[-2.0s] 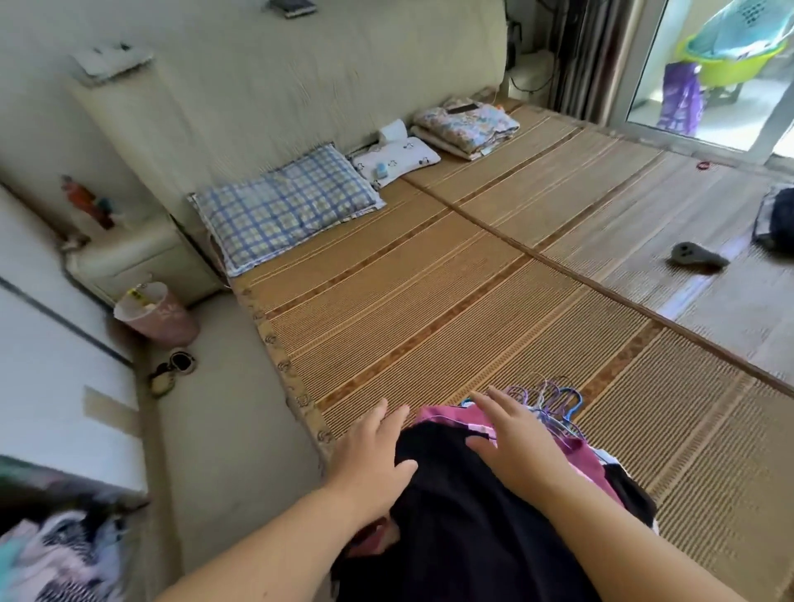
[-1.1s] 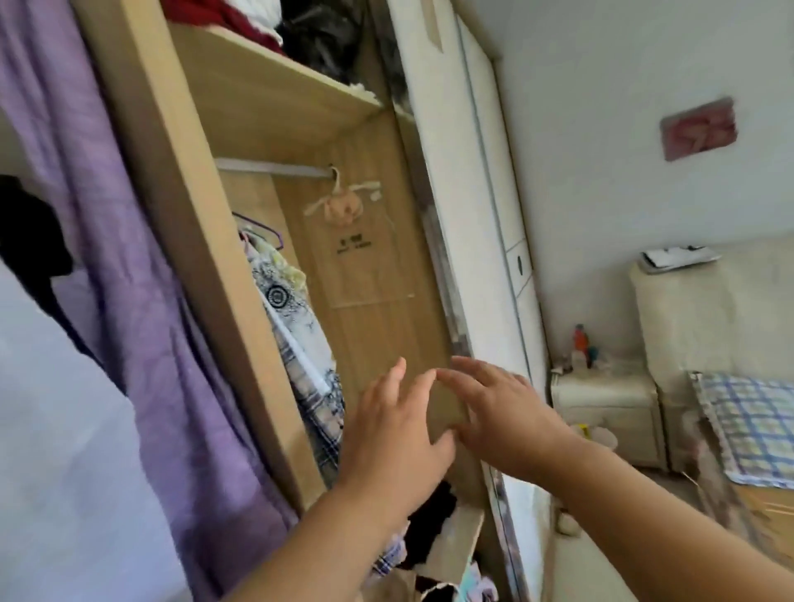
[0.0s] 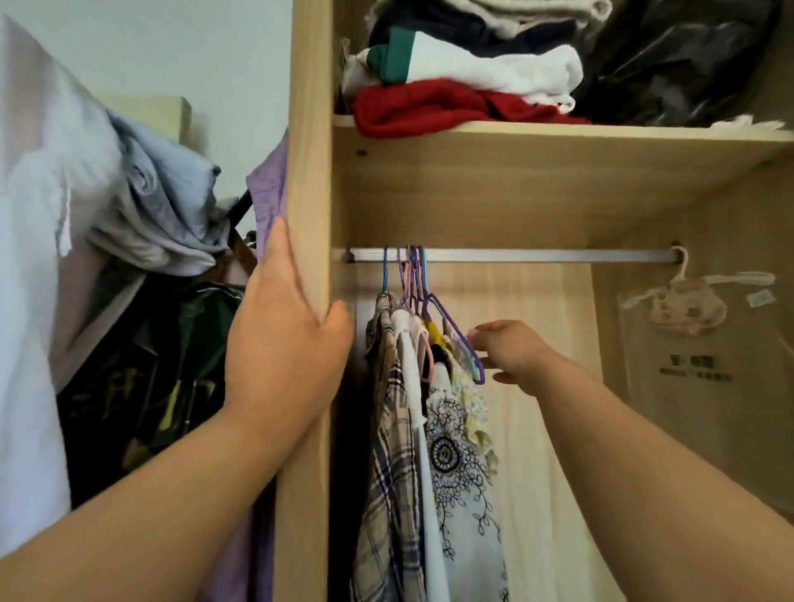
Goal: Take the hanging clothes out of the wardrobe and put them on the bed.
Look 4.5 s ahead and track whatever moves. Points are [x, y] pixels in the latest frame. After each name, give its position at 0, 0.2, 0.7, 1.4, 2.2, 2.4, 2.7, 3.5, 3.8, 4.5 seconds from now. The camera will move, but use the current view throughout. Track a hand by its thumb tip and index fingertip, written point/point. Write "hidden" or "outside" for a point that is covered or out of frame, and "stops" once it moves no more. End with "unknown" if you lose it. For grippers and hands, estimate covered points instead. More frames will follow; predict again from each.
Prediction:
purple-trimmed floral dress on teal hanger: hidden hidden [482, 371] [603, 485] hidden hidden hidden hidden hidden hidden
left hand: [336, 302]/[280, 211] [336, 302]/[275, 213] [341, 307]/[286, 211] [364, 345]/[336, 242] outside unknown
right hand: [466, 336]/[463, 344] [451, 333]/[455, 347] [475, 329]/[475, 332] [647, 340]/[652, 372] unknown

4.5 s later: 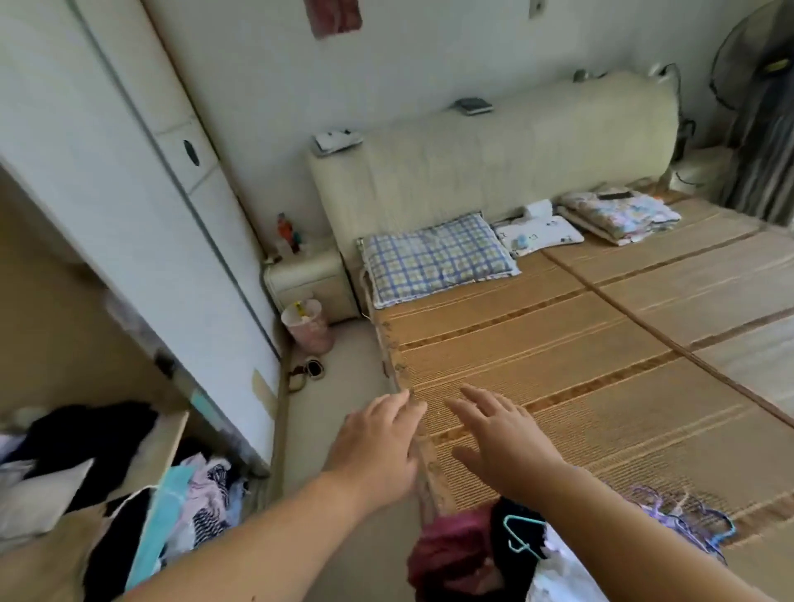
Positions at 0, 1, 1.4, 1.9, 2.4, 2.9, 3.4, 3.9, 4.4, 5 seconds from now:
red-trimmed camisole on purple hanger: outside outside outside outside outside outside outside [87, 508] outside outside
left hand: [418, 446]/[424, 387] outside unknown
right hand: [444, 445]/[439, 387] outside outside outside outside outside [3, 154]/outside [229, 384]/[206, 391] outside outside

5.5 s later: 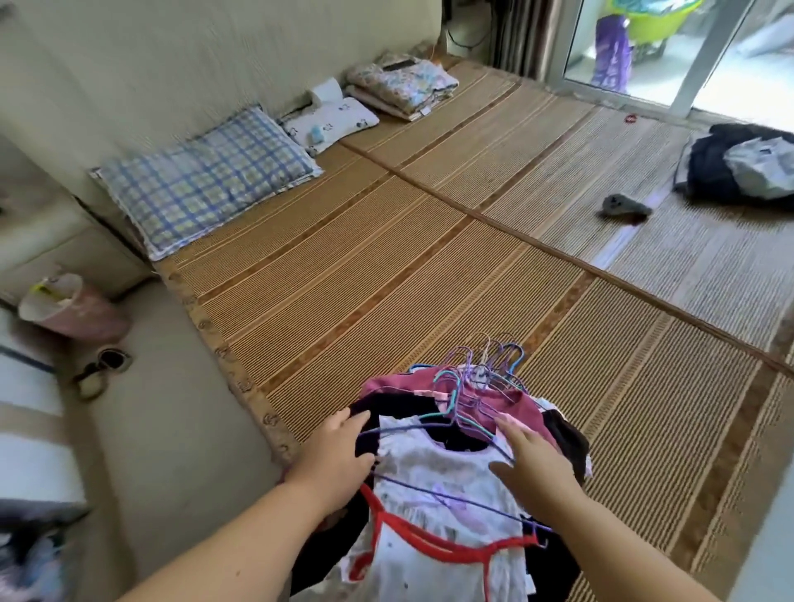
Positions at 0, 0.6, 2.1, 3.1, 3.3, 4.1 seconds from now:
left hand: [370, 449]/[363, 404] outside unknown
right hand: [487, 460]/[491, 412] outside unknown

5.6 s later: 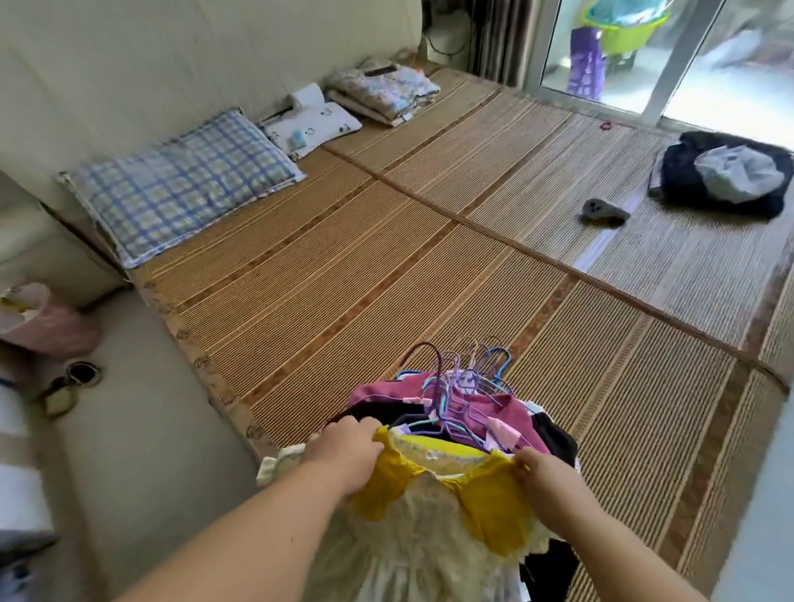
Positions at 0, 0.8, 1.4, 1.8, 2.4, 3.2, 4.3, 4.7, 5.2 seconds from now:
yellow-collared dress on purple hanger: [422, 528] hidden hidden hidden hidden hidden hidden [432, 461] [432, 461]
left hand: [380, 438]/[377, 424] outside unknown
right hand: [514, 466]/[509, 460] outside unknown

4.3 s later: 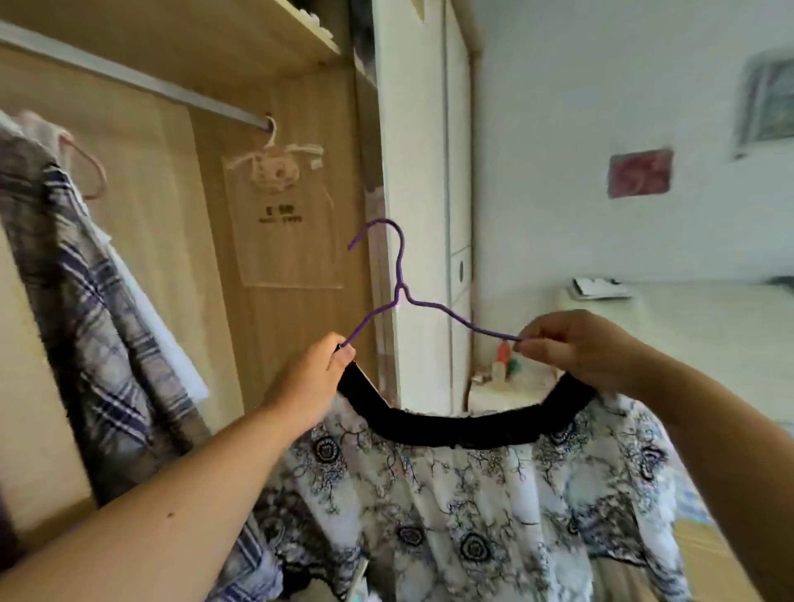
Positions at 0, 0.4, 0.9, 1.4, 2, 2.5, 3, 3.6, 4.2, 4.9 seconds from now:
black-and-white patterned blouse on purple hanger: [478, 509] outside hidden hidden hidden hidden hidden hidden hidden hidden
white tank top on pink hanger: [68, 155] [68, 155] [68, 155] [68, 155] [68, 155] [68, 155] [68, 155] [68, 155] [117, 283] [180, 267]
left hand: [350, 340]/[349, 356] [533, 579]/[522, 586] unknown
right hand: [512, 351]/[519, 357] outside unknown

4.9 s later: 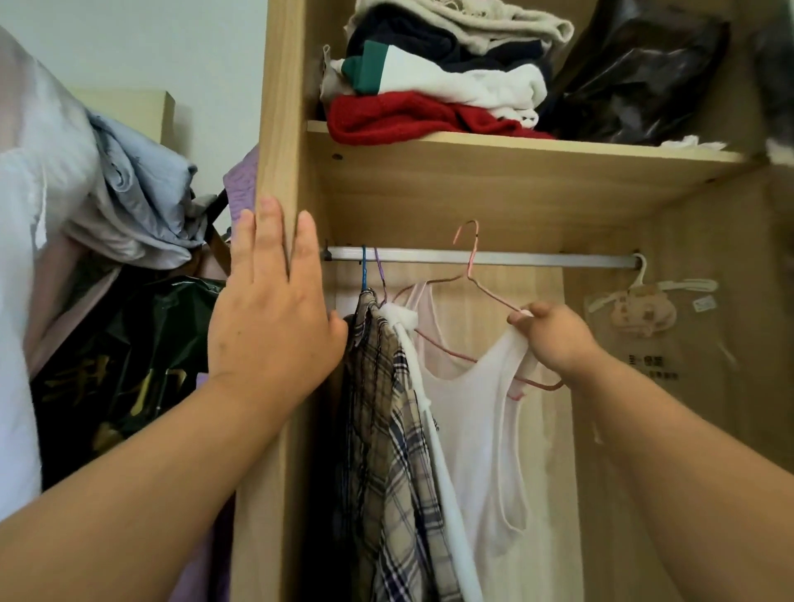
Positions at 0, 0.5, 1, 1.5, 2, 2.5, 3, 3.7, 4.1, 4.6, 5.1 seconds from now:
white tank top on pink hanger: [471, 434] outside hidden hidden hidden hidden hidden hidden hidden hidden hidden
white shirt on purple hanger: [434, 453] [434, 453] [434, 453] [434, 453] [434, 453] [434, 453] [434, 453] [434, 453] [434, 453] [434, 453] [389, 440]
left hand: [324, 319]/[290, 221] [530, 462]/[517, 370] outside unknown
right hand: [511, 311]/[509, 325] [793, 474]/outside unknown

